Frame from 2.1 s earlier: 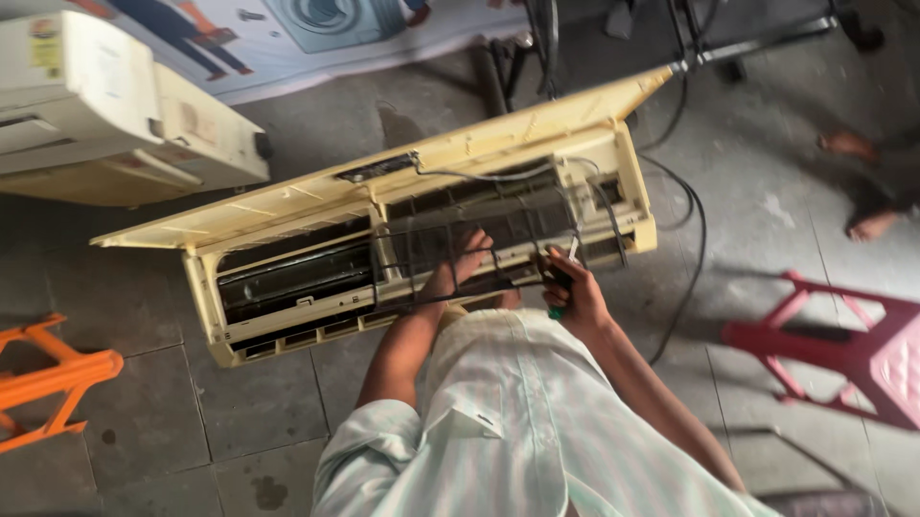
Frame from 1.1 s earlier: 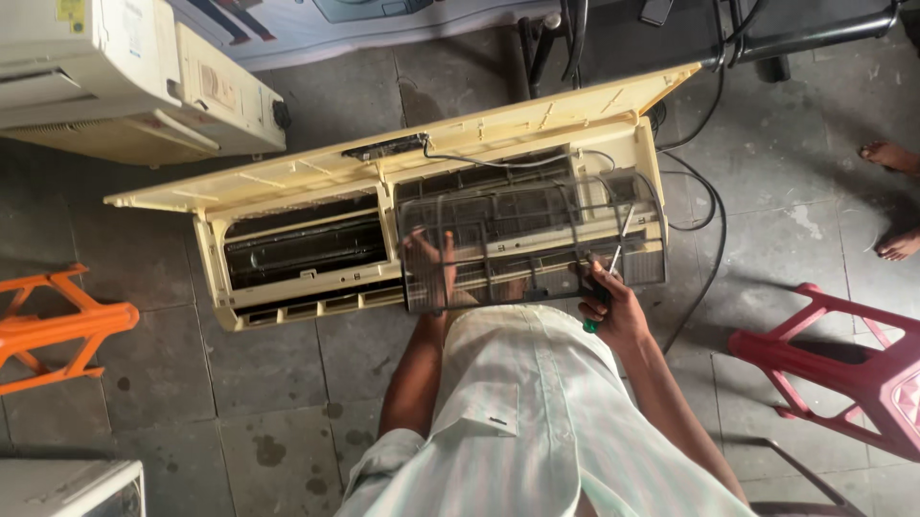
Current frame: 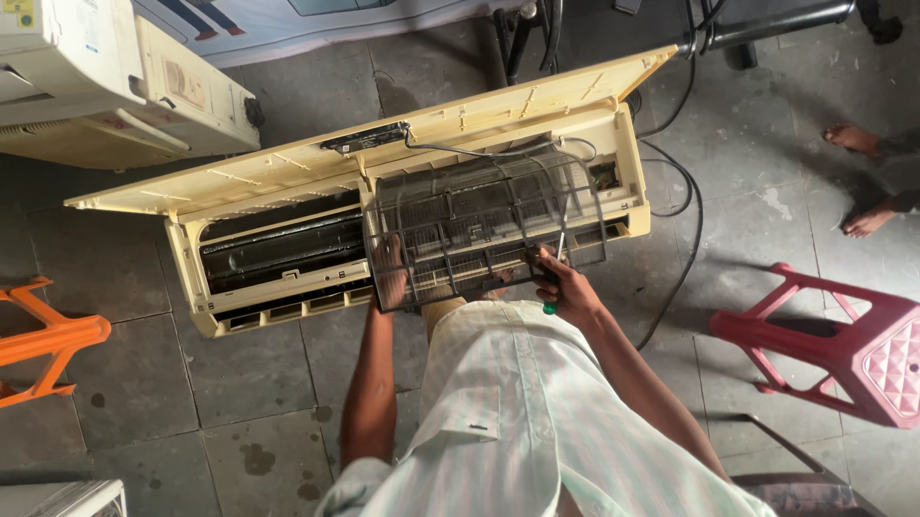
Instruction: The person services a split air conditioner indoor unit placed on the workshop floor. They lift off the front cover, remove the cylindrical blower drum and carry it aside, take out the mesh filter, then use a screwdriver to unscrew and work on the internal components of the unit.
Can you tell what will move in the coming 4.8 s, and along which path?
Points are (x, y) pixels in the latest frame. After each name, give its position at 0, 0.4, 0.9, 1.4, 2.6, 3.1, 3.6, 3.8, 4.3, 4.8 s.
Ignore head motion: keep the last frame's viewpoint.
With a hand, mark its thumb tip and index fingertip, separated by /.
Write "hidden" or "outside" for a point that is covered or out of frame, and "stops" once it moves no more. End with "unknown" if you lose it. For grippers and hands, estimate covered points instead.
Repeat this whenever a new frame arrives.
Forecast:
dark mesh air filters: (486, 233) (480, 234) (488, 245) (477, 265) (591, 370) (607, 405) (673, 480) (713, 512) outside outside
green-handled screwdriver: (555, 273) (547, 270) (545, 306) (521, 351) (564, 454) (578, 503) outside outside outside outside
left hand: (406, 252)/(396, 221) (397, 265)/(398, 261) (373, 291)/(396, 301) (407, 336)/(408, 338) (511, 329)/(518, 317) (560, 377)/(570, 360) (682, 463)/(688, 456) (734, 494)/(740, 487) outside outside
right hand: (548, 254)/(542, 255) (540, 252)/(535, 252) (535, 277)/(534, 289) (527, 316)/(530, 330) (593, 437)/(587, 444) (618, 495)/(610, 497) outside outside outside outside

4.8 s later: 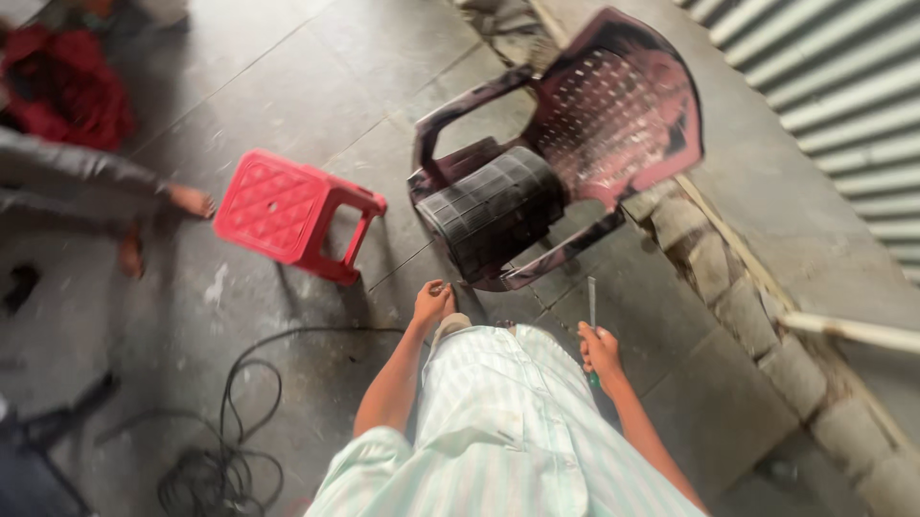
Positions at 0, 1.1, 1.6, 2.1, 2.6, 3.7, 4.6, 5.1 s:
green-handled screwdriver: (592, 337) outside outside outside outside outside outside outside
left hand: (453, 282)/(445, 274) outside outside outside outside outside outside outside
right hand: (578, 324)/(577, 336) outside outside outside outside outside outside outside

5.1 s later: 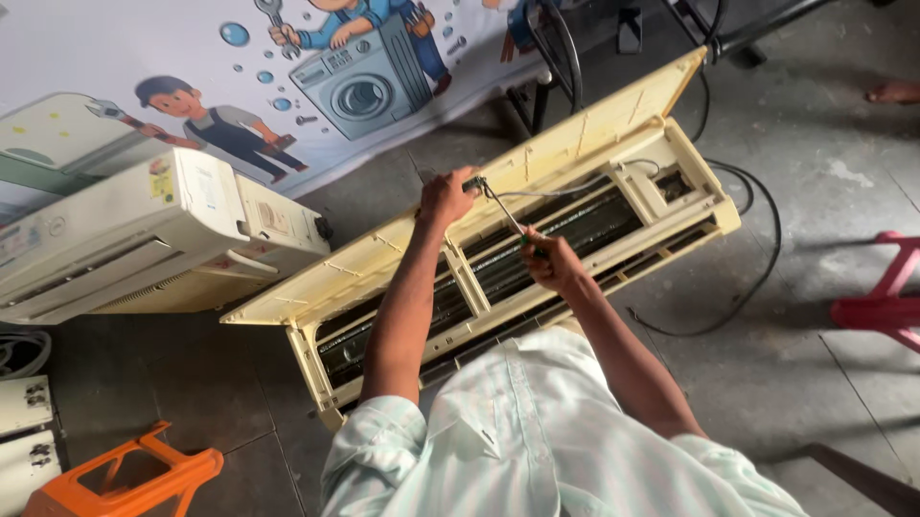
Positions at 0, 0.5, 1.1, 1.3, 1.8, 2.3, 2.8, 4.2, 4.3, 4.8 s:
green-handled screwdriver: (517, 227) (516, 229) (512, 228) (517, 230) (519, 228) (521, 225) (516, 233) (518, 258) (522, 251) (521, 242)
left hand: (480, 192)/(474, 168) (482, 189)/(489, 159) (480, 188)/(496, 186) (480, 192)/(498, 190) (488, 194)/(499, 189) (487, 191)/(498, 187) (487, 193)/(501, 188) (501, 192)/(491, 187) (498, 186)/(490, 188) (493, 176)/(497, 182)
right hand: (527, 226)/(516, 230) (523, 232)/(507, 230) (519, 228)/(503, 230) (513, 238)/(513, 228) (516, 238)/(512, 226) (525, 238)/(520, 227) (516, 244)/(514, 230) (512, 244)/(509, 242) (517, 241)/(508, 238) (528, 241)/(516, 243)

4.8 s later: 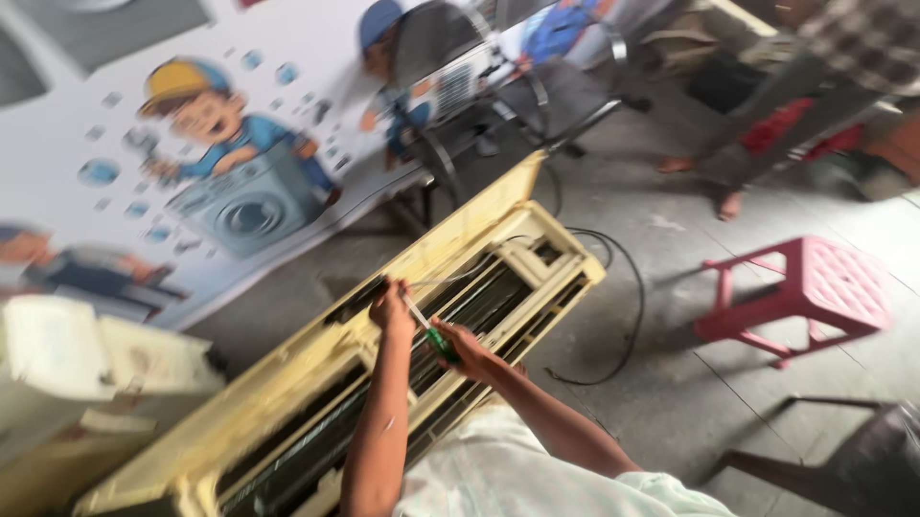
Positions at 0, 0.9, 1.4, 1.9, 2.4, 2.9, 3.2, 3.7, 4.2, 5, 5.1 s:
green-handled screwdriver: (428, 329) (428, 322) (455, 325) (468, 351) (406, 345) (392, 350) (389, 349) (393, 350) (380, 361) stops
left hand: (391, 273)/(395, 278) (391, 270)/(393, 272) (392, 277)/(397, 275) (379, 303)/(388, 305) (348, 312)/(357, 308) (339, 316)/(343, 310) (339, 316)/(340, 309) (340, 315)/(341, 308) (335, 313)/(342, 310) (319, 312)/(350, 310) (318, 311)/(349, 309)
right hand: (435, 327)/(425, 331) (434, 325)/(432, 326) (463, 332)/(458, 331) (475, 356)/(472, 355) (416, 349)/(411, 349) (397, 355)/(393, 353) (395, 355)/(391, 354) (397, 355)/(394, 352) (382, 371)/(383, 356) stops

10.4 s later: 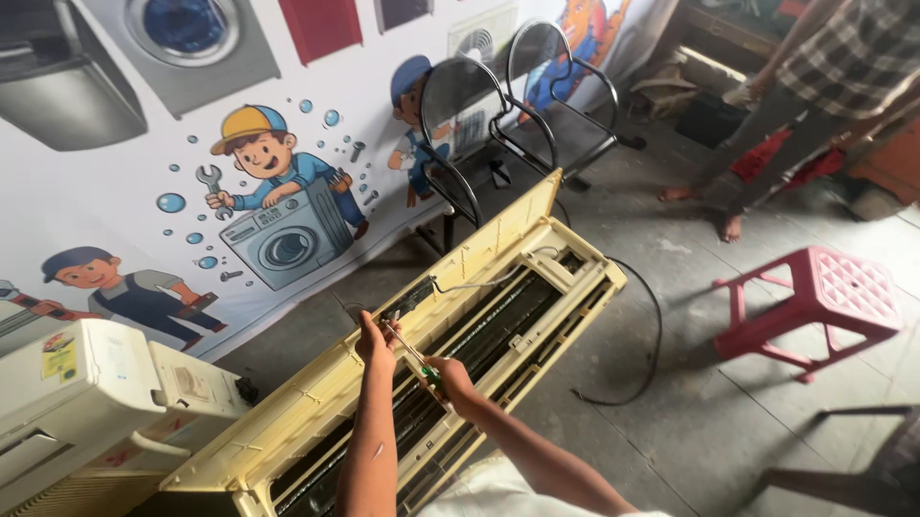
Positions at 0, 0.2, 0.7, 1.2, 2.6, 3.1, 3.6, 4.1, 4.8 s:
green-handled screwdriver: (423, 365) (423, 366) (429, 365) (431, 365) (434, 361) (485, 348) (437, 333) (499, 390) (531, 355)
black display circuit board with cable: (408, 302) (408, 302) (408, 302) (408, 302) (408, 302) (420, 302) (427, 318) (485, 388) (504, 381)
left hand: (361, 308)/(384, 318) (364, 310)/(387, 319) (366, 307)/(387, 316) (371, 309)/(391, 319) (395, 320)/(399, 322) (394, 322)/(400, 321) (390, 343)/(402, 339) (447, 364)/(457, 380) (518, 356)/(496, 358)
right hand: (423, 364)/(416, 364) (432, 361)/(419, 365) (436, 365)/(427, 369) (436, 365)/(427, 365) (436, 369)/(438, 360) (465, 368)/(466, 361) (415, 295)/(417, 311) (474, 388)/(480, 386) (520, 363)/(519, 371)

